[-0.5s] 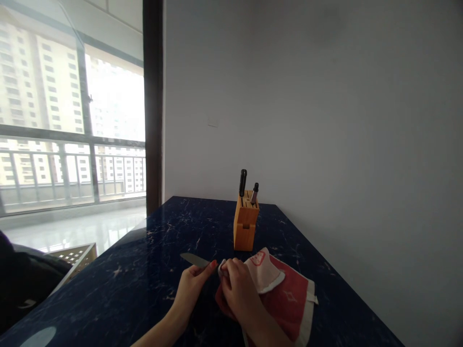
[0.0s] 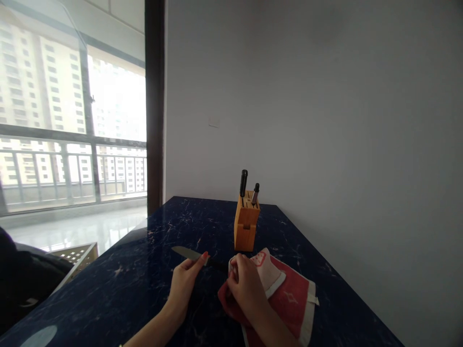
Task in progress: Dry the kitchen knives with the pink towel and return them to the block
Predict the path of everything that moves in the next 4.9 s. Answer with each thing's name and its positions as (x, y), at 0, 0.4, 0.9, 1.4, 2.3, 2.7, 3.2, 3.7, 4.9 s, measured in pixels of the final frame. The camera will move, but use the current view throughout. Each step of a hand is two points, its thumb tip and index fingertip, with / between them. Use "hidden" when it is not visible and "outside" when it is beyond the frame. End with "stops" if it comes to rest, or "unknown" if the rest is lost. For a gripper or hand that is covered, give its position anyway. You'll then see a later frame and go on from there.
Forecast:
black-handled kitchen knife: (203, 258) (208, 265) (209, 268) (208, 268) (208, 268) (208, 267) (209, 265) (208, 265) (206, 255)
left hand: (208, 255)/(209, 256) (218, 264)/(220, 266) (219, 266)/(222, 267) (219, 266)/(223, 268) (219, 267)/(222, 268) (219, 266)/(221, 268) (215, 263)/(215, 270) (214, 261)/(214, 266) (205, 253)/(206, 251)
right hand: (237, 274)/(230, 269) (229, 274)/(223, 274) (227, 272)/(221, 272) (227, 271)/(220, 274) (228, 273)/(220, 275) (226, 274)/(218, 275) (230, 272)/(222, 272) (234, 272)/(226, 270) (231, 260)/(228, 251)

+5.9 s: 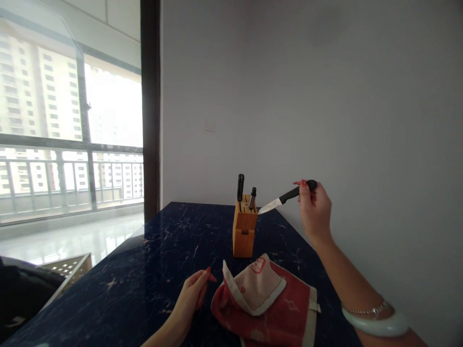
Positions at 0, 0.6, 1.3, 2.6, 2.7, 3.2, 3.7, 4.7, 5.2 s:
black-handled kitchen knife: (282, 200) (264, 193) (257, 199) stops
pink and red towel: (265, 303) (265, 303) (265, 303) (265, 303) (265, 303) (264, 302) (262, 302) (255, 299) (254, 301)
left hand: (210, 268)/(214, 281) (212, 269)/(215, 282) (212, 269)/(216, 283) (213, 288)/(210, 289) (212, 291)/(209, 292) (213, 302)/(213, 300) (211, 289)/(207, 292) (201, 272)/(198, 276) (199, 272)/(201, 271)
right hand: (304, 185)/(296, 184) (269, 176)/(269, 181) (255, 188)/(256, 195) (284, 260)/(279, 255) (286, 261)/(282, 257) (287, 271)/(286, 271) (288, 272)/(287, 273) (287, 275)/(286, 275) (282, 274)/(282, 276)

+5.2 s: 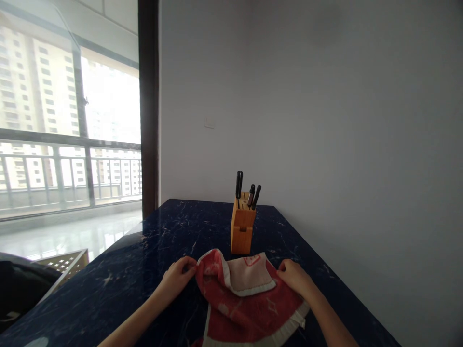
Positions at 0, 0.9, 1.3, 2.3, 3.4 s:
pink and red towel: (251, 298) (250, 299) (250, 299) (245, 298) (242, 301)
left hand: (196, 268)/(198, 268) (205, 276)/(205, 269) (203, 273)/(204, 270) (198, 262)/(196, 260) (191, 291)/(180, 297)
right hand: (280, 271)/(280, 274) (274, 270)/(274, 272) (276, 269)/(275, 271) (280, 271)/(277, 272) (278, 280)/(277, 282)

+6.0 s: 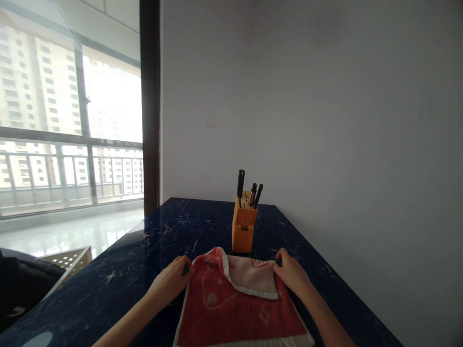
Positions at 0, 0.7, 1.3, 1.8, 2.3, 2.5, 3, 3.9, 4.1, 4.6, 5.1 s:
left hand: (192, 268)/(191, 269) (190, 272)/(192, 269) (195, 270)/(195, 265) (208, 255)/(201, 257) (208, 257)/(208, 248) (208, 257)/(207, 248) (206, 262)/(207, 259) (197, 266)/(201, 270) (197, 268)/(201, 271) (194, 267)/(200, 271) (192, 266)/(200, 269)
right hand: (279, 265)/(277, 261) (273, 271)/(268, 265) (271, 272)/(268, 267) (263, 294)/(262, 284) (259, 294)/(256, 287) (263, 278)/(267, 281) (268, 267)/(274, 273) (266, 266)/(272, 271) (268, 261)/(271, 265) (271, 254)/(269, 255) (271, 256)/(271, 257)

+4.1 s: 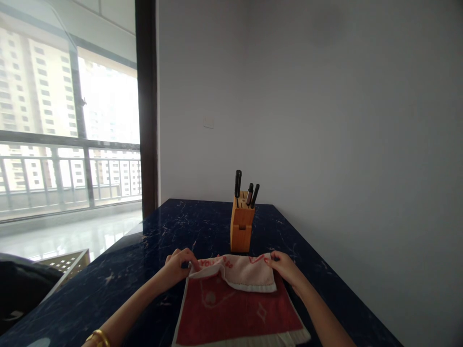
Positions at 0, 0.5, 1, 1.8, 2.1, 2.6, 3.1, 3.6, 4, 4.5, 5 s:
pink and red towel: (237, 300) (237, 299) (238, 299) (237, 300) (237, 300) (237, 301) (238, 294) (235, 277) (235, 271) stops
left hand: (196, 267)/(199, 271) (192, 267)/(199, 271) (191, 266)/(199, 269) (179, 271)/(194, 269) (179, 308)/(192, 307) outside/(180, 346) (178, 323)/(187, 314) (195, 268)/(194, 266) (198, 255)/(198, 253) (198, 254)/(198, 253) (195, 252)/(196, 246)
right hand: (266, 260)/(269, 263) (269, 252)/(267, 253) (268, 255)/(269, 255) (277, 268)/(281, 269) (292, 291)/(299, 298) (293, 313)/(299, 314) (295, 298)/(293, 297) (281, 269)/(277, 270) (279, 262)/(273, 257) (273, 257)/(272, 261) (274, 267)/(280, 272)

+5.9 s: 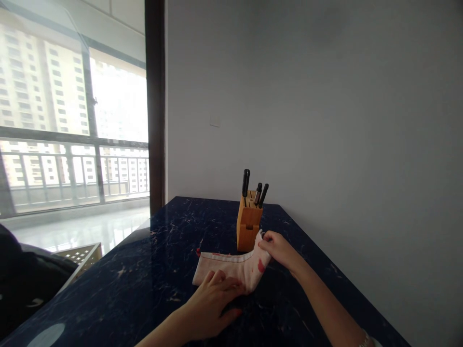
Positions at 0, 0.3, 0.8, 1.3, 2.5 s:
pink and red towel: (234, 270) (223, 272) (220, 268) (220, 269) (225, 268)
wooden knife block: (249, 224) (249, 224) (249, 224) (249, 223) (269, 223)
left hand: (238, 312)/(250, 293) (199, 266)/(203, 266) (190, 266)/(195, 268) (198, 265)/(196, 262) (200, 270)/(200, 269)
right hand: (260, 244)/(264, 246) (225, 245)/(229, 243) (199, 257)/(203, 253) (247, 228)/(264, 221) (261, 230)/(283, 220)

